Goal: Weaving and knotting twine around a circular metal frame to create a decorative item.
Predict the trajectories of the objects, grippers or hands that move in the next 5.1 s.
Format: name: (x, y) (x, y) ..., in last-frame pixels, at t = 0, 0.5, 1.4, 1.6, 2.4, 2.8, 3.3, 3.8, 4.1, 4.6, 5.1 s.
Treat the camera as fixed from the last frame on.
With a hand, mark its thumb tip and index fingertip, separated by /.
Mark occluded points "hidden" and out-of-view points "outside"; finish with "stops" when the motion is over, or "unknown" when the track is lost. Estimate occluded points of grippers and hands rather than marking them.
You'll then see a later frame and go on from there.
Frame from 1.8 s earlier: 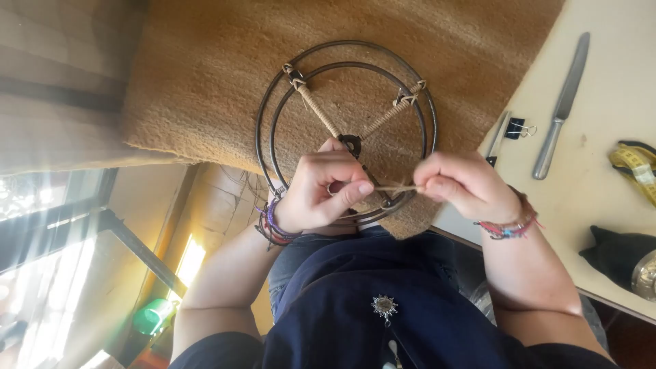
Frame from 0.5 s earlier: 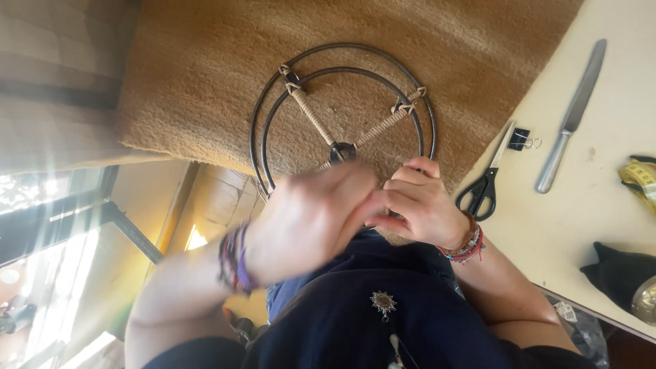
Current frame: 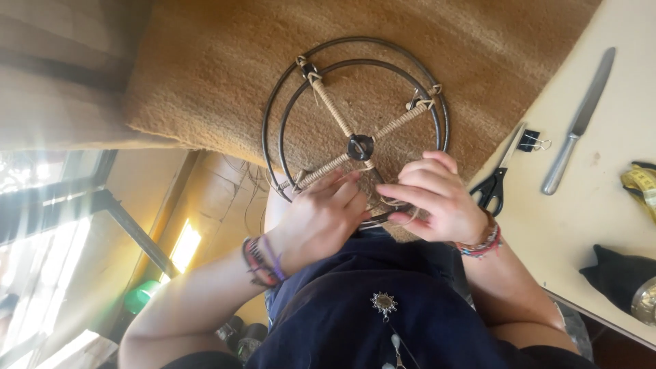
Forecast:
circular metal frame: (358, 136) (359, 139) (368, 136) (371, 137) (358, 139) (362, 138) stops
beige twine strand: (384, 205) (393, 193) (401, 194) (397, 192) (391, 194) (394, 193) (401, 193) (387, 205) (386, 201) (388, 203) (392, 189)
left hand: (372, 211)/(359, 202) (379, 208)/(368, 201) (433, 162)/(419, 166) (412, 179)/(409, 183) (383, 207)/(372, 195) (379, 223)/(382, 201) (417, 164)/(406, 158) (368, 233)/(353, 225) (371, 239)/(354, 212) (388, 262)/(378, 203) (388, 186)/(400, 166)
right hand: (384, 219)/(378, 189) (366, 163)/(357, 164) (426, 167)/(420, 165) (420, 167)/(415, 162) (394, 162)/(374, 154) (424, 141)/(418, 163) (422, 162)/(413, 162) (420, 156)/(411, 155) (427, 153)/(410, 154) (390, 161)/(382, 166) (420, 168)/(400, 159)

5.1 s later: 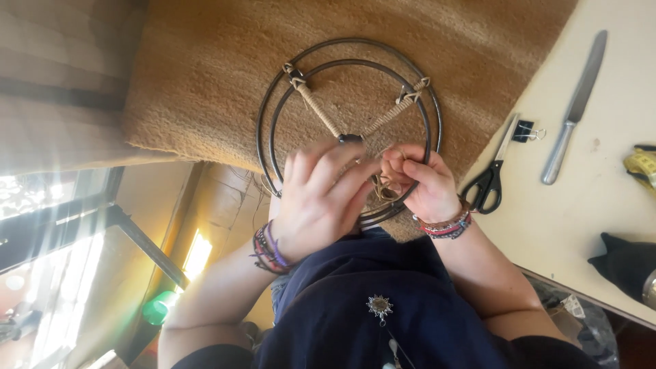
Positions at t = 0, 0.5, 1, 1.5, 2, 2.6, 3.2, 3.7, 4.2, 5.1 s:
beige twine strand: (381, 187) (378, 192) (380, 199) (379, 198) (376, 198) (369, 202) (357, 196) (361, 203) (363, 193) (389, 215)
black binder clip: (524, 131) (524, 131) (524, 131) (528, 132) (380, 164) (356, 167) (363, 165) stops
left hand: (370, 185)/(380, 164) (374, 201)/(368, 202) (357, 208)/(346, 208) (353, 198)/(349, 207) (341, 206)/(342, 210) (350, 209)/(345, 205) (322, 149)/(326, 138) (313, 207)/(312, 207) (342, 199)/(342, 188) (371, 221)/(369, 214)
right hand: (406, 164)/(386, 156) (405, 159)/(396, 158) (406, 156)/(394, 154) (537, 129)/(544, 135) (391, 159)/(393, 163) (360, 169)/(376, 166) (388, 205)/(390, 201) (389, 203)/(387, 196) (383, 183)/(383, 183) (416, 215)/(416, 215)

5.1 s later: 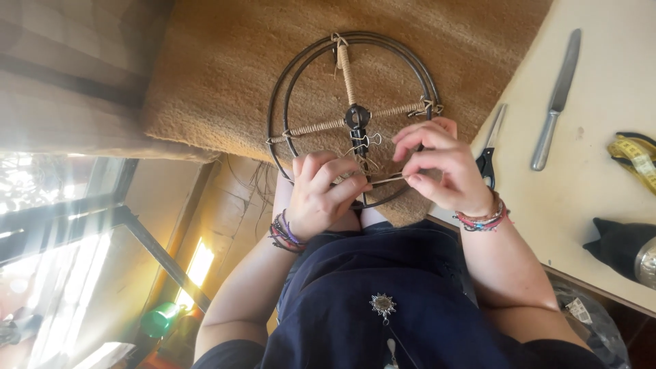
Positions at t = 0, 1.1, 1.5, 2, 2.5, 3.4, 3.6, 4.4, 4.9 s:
beige twine strand: (384, 180) (359, 181) (371, 198) (384, 209) (388, 177) (354, 191) (361, 175) (364, 190) (366, 213)
left hand: (368, 184)/(366, 181) (280, 172)/(266, 194) (348, 216)/(354, 192) (367, 242)/(381, 183) (387, 259)/(388, 225) (357, 216)/(358, 197) (283, 183)/(278, 193) (309, 191)/(299, 201) (332, 221)/(327, 221)
right hand: (409, 177)/(410, 183) (403, 166)/(403, 173) (386, 200)/(389, 201) (387, 214)/(408, 209) (373, 228)/(396, 229) (365, 195)/(382, 187) (440, 161)/(454, 172) (424, 196)/(444, 196) (401, 211)/(422, 210)

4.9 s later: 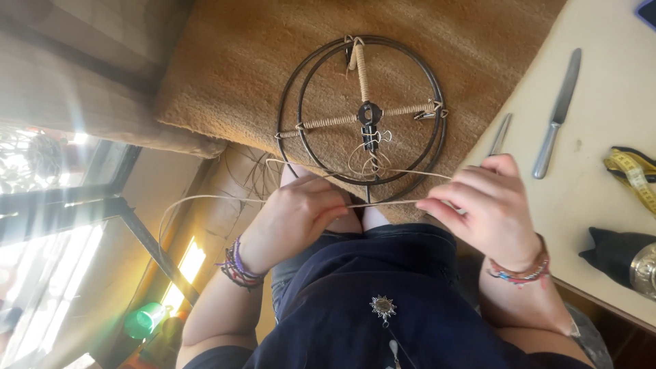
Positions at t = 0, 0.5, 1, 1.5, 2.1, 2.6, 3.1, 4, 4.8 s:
beige twine strand: (381, 203) (375, 178) (356, 163) (370, 169) (368, 170) (394, 168) (386, 186) (393, 170) (390, 184)
left hand: (347, 209)/(341, 211) (320, 184)/(314, 190) (266, 169)/(267, 178) (310, 169)/(300, 145) (348, 154)/(338, 156) (393, 171)/(384, 165) (381, 190)/(382, 185) (333, 168)/(326, 168) (305, 184)/(314, 178)
right hand: (416, 202)/(436, 202) (414, 181)/(432, 184) (427, 183)/(425, 181) (416, 182)/(411, 182) (372, 180)/(367, 177) (388, 167)/(400, 150) (385, 195)/(391, 183) (446, 171)/(461, 177) (470, 181)/(488, 194)

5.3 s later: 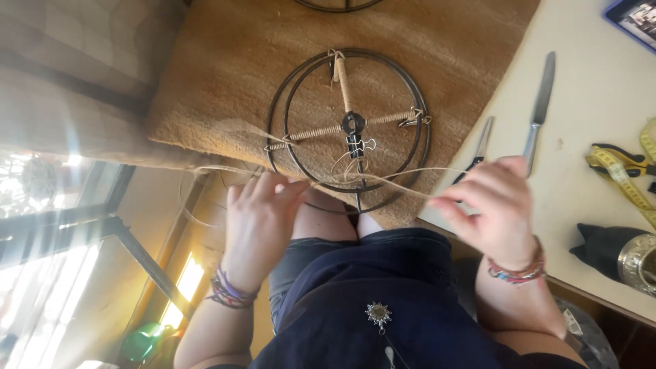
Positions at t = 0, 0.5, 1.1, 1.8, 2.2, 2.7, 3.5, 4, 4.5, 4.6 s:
beige twine strand: (379, 180) (367, 203) (352, 191) (363, 199) (358, 188) (353, 174) (375, 180) (386, 173) (378, 190) (379, 172)
left hand: (304, 195)/(304, 190) (343, 214)/(337, 177) (377, 224)/(379, 187) (311, 185)/(309, 184) (299, 188)/(306, 189) (363, 189)/(369, 182) (378, 185)/(368, 182) (335, 175)/(326, 175) (323, 194)/(314, 199) (321, 185)/(323, 174)
right hand: (429, 199)/(443, 200) (394, 202)/(402, 202) (363, 206)/(389, 204) (397, 204)/(417, 202) (395, 194)/(402, 192) (375, 189)/(368, 171) (384, 174)/(389, 160) (476, 171)/(462, 189) (429, 194)/(445, 197) (416, 192)/(436, 198)

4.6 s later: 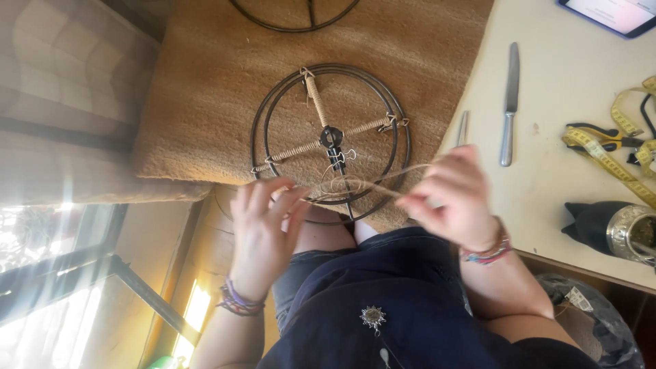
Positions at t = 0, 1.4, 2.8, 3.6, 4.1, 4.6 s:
beige twine strand: (359, 184) (361, 195) (356, 208) (346, 196) (348, 190) (352, 189)
left hand: (306, 204)/(307, 193) (282, 194)/(280, 189) (338, 213)/(334, 212) (313, 214)/(313, 216) (326, 194)/(320, 197) (345, 193)/(347, 178)
right hand: (395, 199)/(417, 202) (391, 196)/(414, 202) (374, 201)/(391, 202) (389, 183)/(393, 186) (370, 183)/(371, 173) (363, 185)/(361, 186)

